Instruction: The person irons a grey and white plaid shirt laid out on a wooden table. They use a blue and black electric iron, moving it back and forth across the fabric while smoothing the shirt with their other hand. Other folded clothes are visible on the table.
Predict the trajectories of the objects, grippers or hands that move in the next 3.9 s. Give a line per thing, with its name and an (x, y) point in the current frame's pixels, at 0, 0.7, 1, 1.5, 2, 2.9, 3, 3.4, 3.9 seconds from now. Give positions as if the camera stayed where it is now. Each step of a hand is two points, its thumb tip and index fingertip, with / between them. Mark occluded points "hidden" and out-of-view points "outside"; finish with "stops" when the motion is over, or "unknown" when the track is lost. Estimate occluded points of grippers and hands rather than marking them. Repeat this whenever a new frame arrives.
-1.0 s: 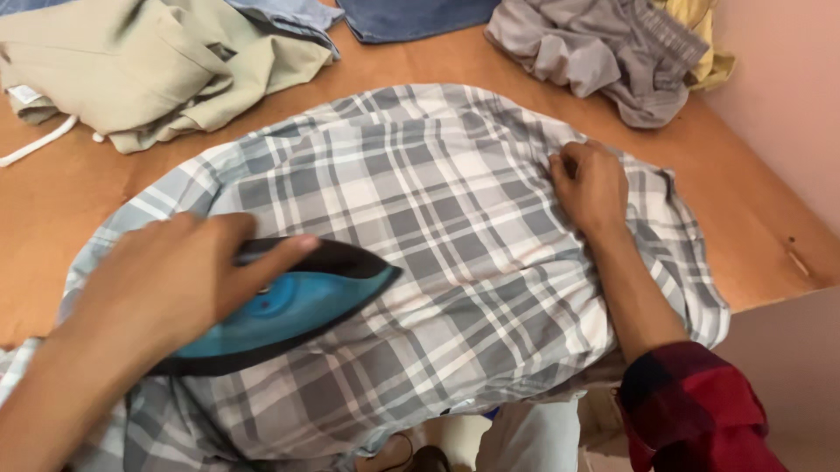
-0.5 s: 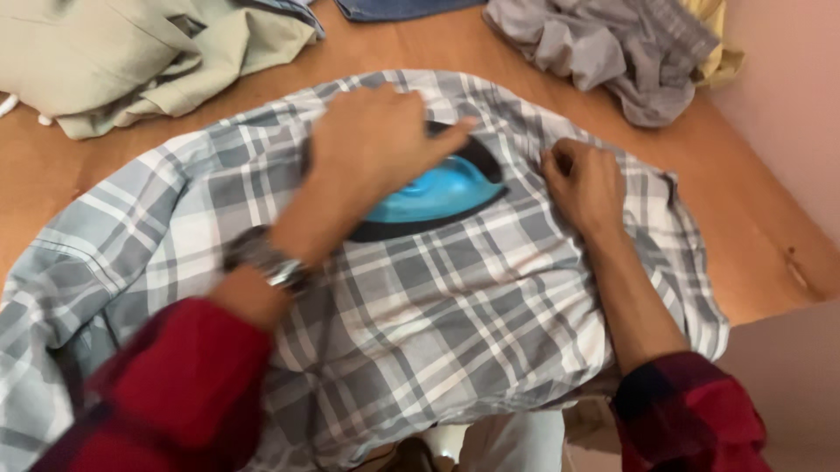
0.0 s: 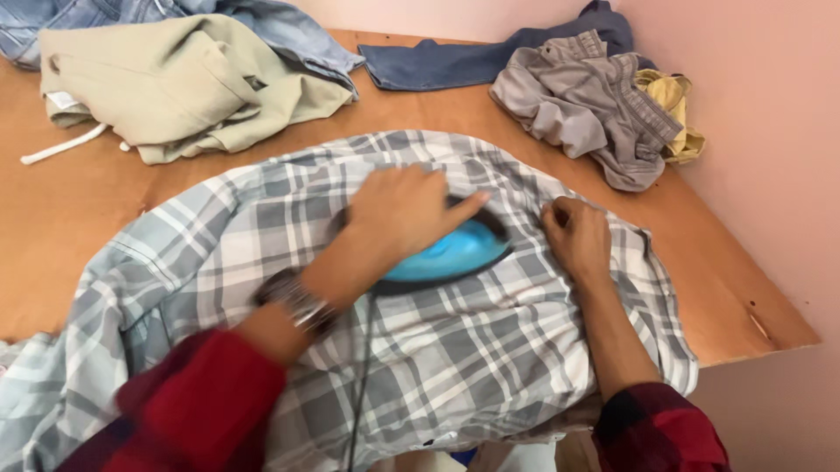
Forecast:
blue and black electric iron: (423, 246) (403, 233) (450, 205) (302, 347) (454, 244) (242, 367) (259, 350) (414, 228) (404, 271)
left hand: (484, 202)/(427, 209) (448, 193)/(388, 206) (509, 163)/(460, 168) (336, 293)/(267, 307) (509, 206)/(452, 215) (290, 300)/(218, 320) (296, 286)/(226, 312) (461, 186)/(406, 198) (464, 217)/(409, 227)
right hand: (544, 207)/(553, 214) (532, 214)/(543, 219) (541, 209)/(552, 217) (539, 216)/(548, 225) (535, 208)/(546, 217) (559, 218)/(566, 213) (558, 215)/(561, 210) (555, 211)/(557, 206) (563, 214)/(566, 208)

